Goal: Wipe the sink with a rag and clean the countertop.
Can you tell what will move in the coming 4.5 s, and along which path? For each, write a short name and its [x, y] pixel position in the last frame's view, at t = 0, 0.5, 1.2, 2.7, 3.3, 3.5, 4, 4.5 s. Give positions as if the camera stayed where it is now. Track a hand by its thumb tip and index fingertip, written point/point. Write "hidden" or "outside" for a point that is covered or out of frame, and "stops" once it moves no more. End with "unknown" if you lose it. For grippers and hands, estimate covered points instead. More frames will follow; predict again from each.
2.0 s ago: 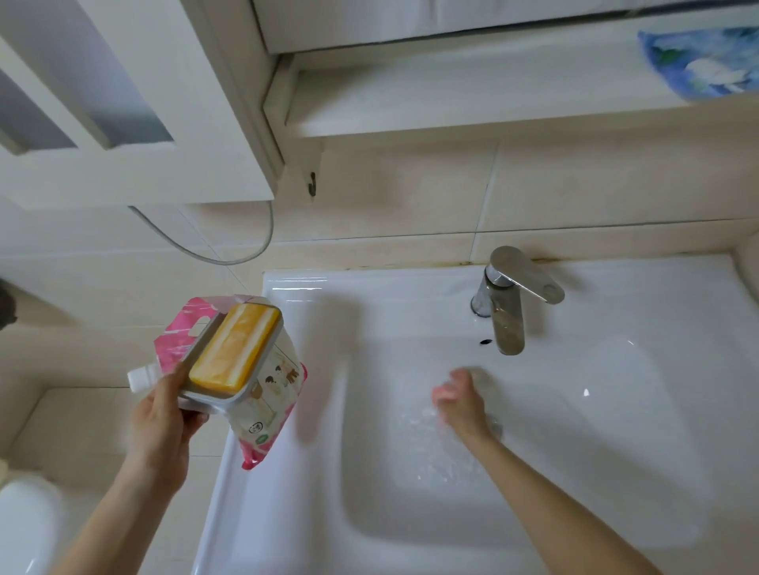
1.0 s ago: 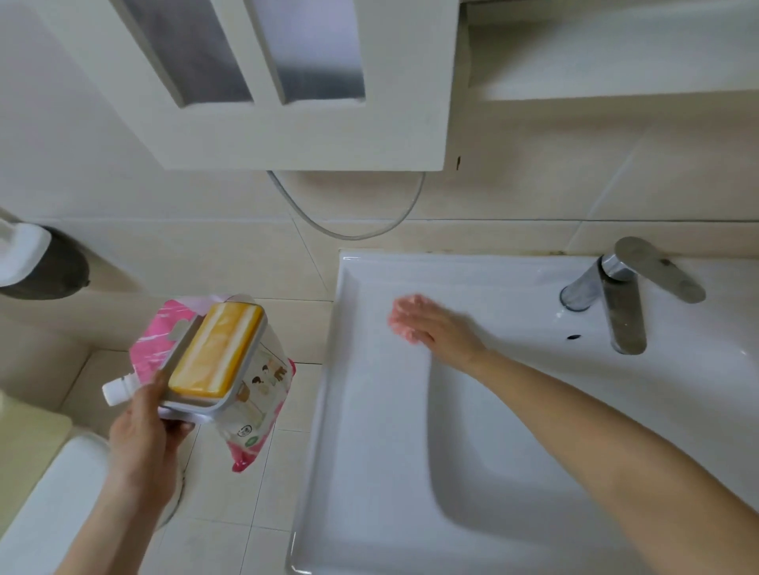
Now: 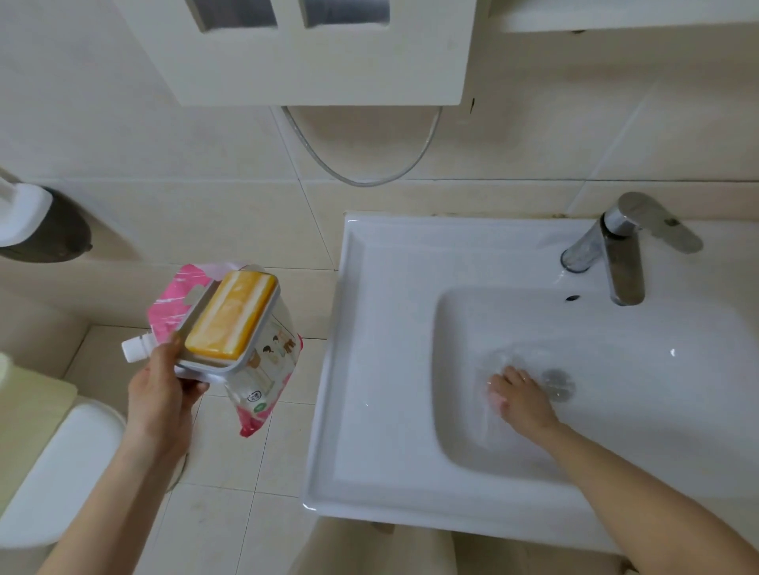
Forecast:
pink and white striped rag: [496, 394] [404, 292] [365, 376] [430, 440] [545, 490] [604, 479] [570, 403] [599, 443]
soap dish with yellow soap and pink refill pouch: [228, 333] [224, 338] [227, 341] [359, 313] [395, 314] [411, 318] [466, 339] [504, 340]
left hand: [175, 336]/[190, 342] [172, 342]/[187, 347] [175, 344]/[190, 350] [315, 307]/[331, 314] [356, 306]/[364, 322] [372, 309]/[383, 324] [424, 333]/[439, 349] [467, 329]/[484, 344]
right hand: [513, 428]/[508, 407] [396, 303]/[396, 292] [379, 381]/[363, 386] [430, 456]/[417, 444] [554, 503]/[542, 490] [621, 481]/[608, 484] [587, 436]/[559, 415] [601, 454]/[589, 423]

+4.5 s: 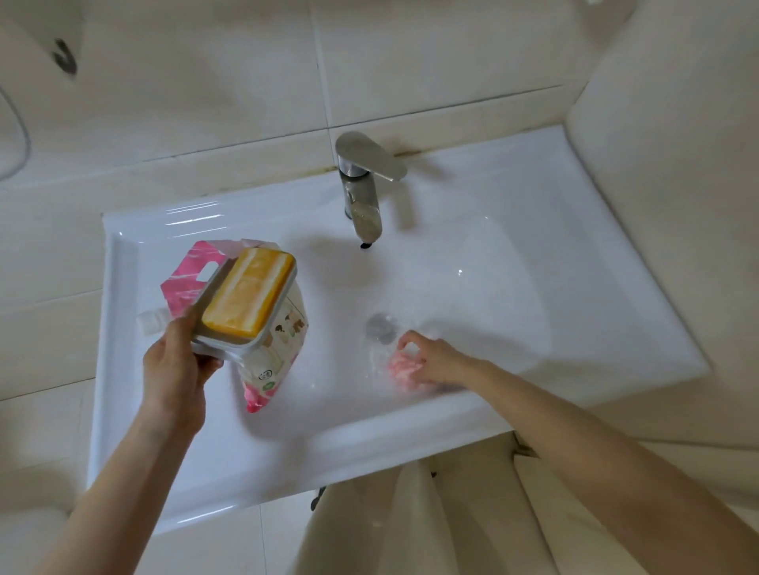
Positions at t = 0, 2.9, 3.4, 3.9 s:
pink and white striped rag: [407, 370] hidden hidden [380, 325]
soap dish with yellow soap and pink refill pouch: [241, 309] hidden hidden [253, 355]

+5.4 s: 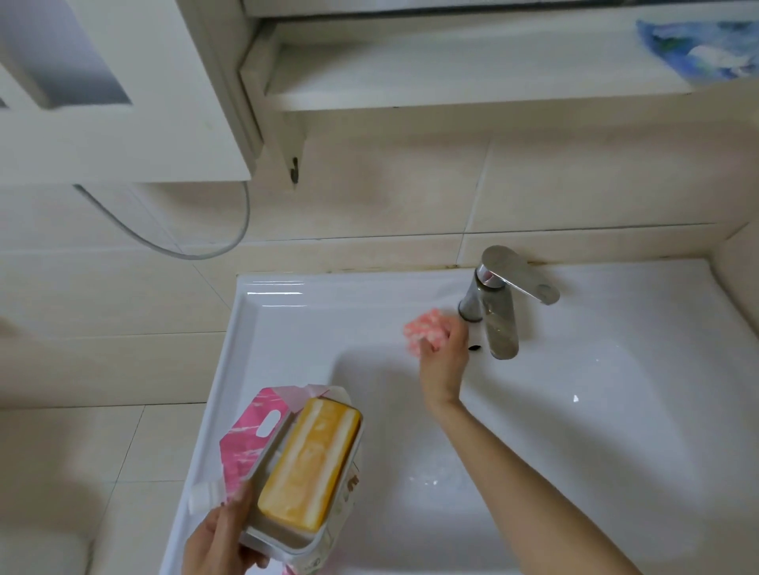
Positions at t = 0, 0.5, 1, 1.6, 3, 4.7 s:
pink and white striped rag: [427, 331] [334, 343] [278, 341] [440, 383] [462, 381] [450, 336]
soap dish with yellow soap and pink refill pouch: [299, 472] [272, 475] [244, 479] [203, 479] [195, 461] [203, 467]
right hand: [426, 345]/[437, 324] [337, 350]/[337, 336] [282, 359]/[277, 340] [408, 378]/[422, 370] [449, 350]/[457, 363] [417, 311]/[416, 320]

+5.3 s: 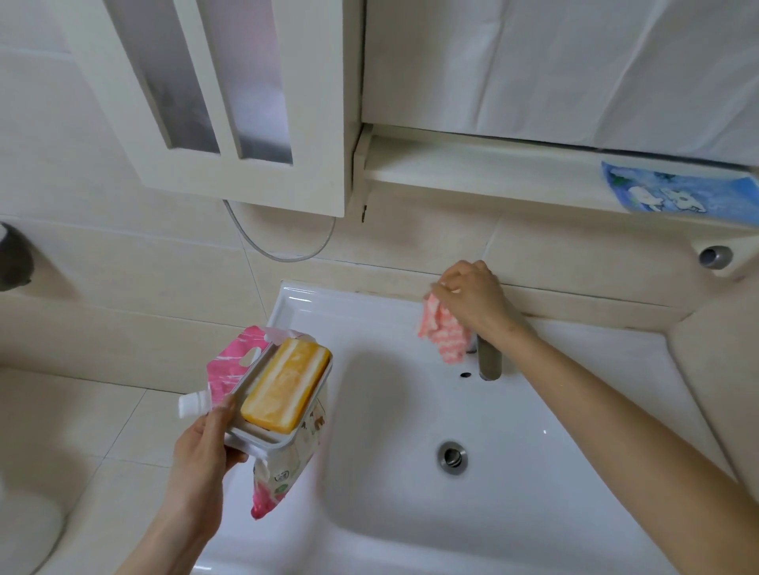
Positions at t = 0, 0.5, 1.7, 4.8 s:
pink and white striped rag: [444, 325] [427, 320] [445, 348] hidden
soap dish with yellow soap and pink refill pouch: [274, 403] [285, 405] [250, 382] hidden
left hand: [231, 399]/[254, 421] [239, 396]/[260, 412] [203, 374]/[221, 397] unknown
right hand: [437, 282]/[440, 303] [452, 280]/[439, 300] [473, 339]/[466, 327] unknown

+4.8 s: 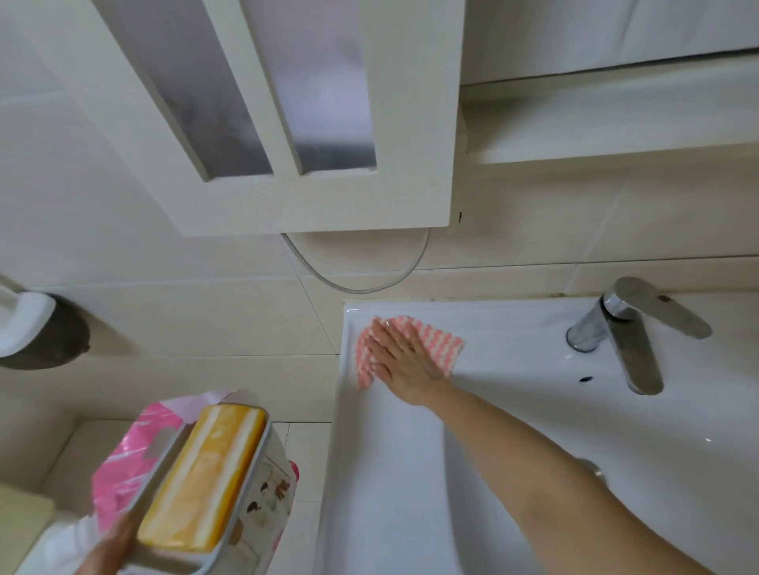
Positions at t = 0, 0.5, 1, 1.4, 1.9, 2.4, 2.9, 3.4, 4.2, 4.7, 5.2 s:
pink and white striped rag: hidden hidden hidden [404, 375] [381, 527] outside outside outside outside outside outside
soap dish with yellow soap and pink refill pouch: hidden hidden hidden outside outside outside outside [240, 550] [384, 501] [499, 495] [569, 512]

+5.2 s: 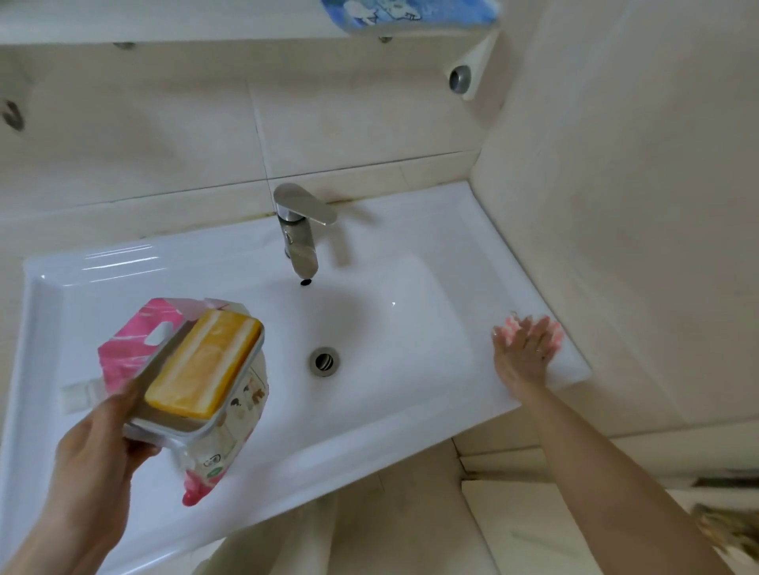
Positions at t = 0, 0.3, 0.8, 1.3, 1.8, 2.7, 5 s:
pink and white striped rag: [529, 334] [468, 330] [462, 268] [454, 247] [381, 235] [360, 235] hidden
soap dish with yellow soap and pink refill pouch: [194, 379] [204, 373] [209, 368] [199, 366] [182, 367] [183, 376] hidden
left hand: [131, 374]/[167, 373] [140, 361]/[174, 366] [143, 373]/[156, 370] [133, 369]/[159, 386] [111, 372]/[132, 383] [111, 380]/[133, 396] unknown
right hand: [497, 333]/[531, 322] [463, 335]/[458, 321] [450, 276]/[458, 255] [440, 253]/[459, 236] [355, 237]/[386, 227] [338, 253]/[339, 240] unknown

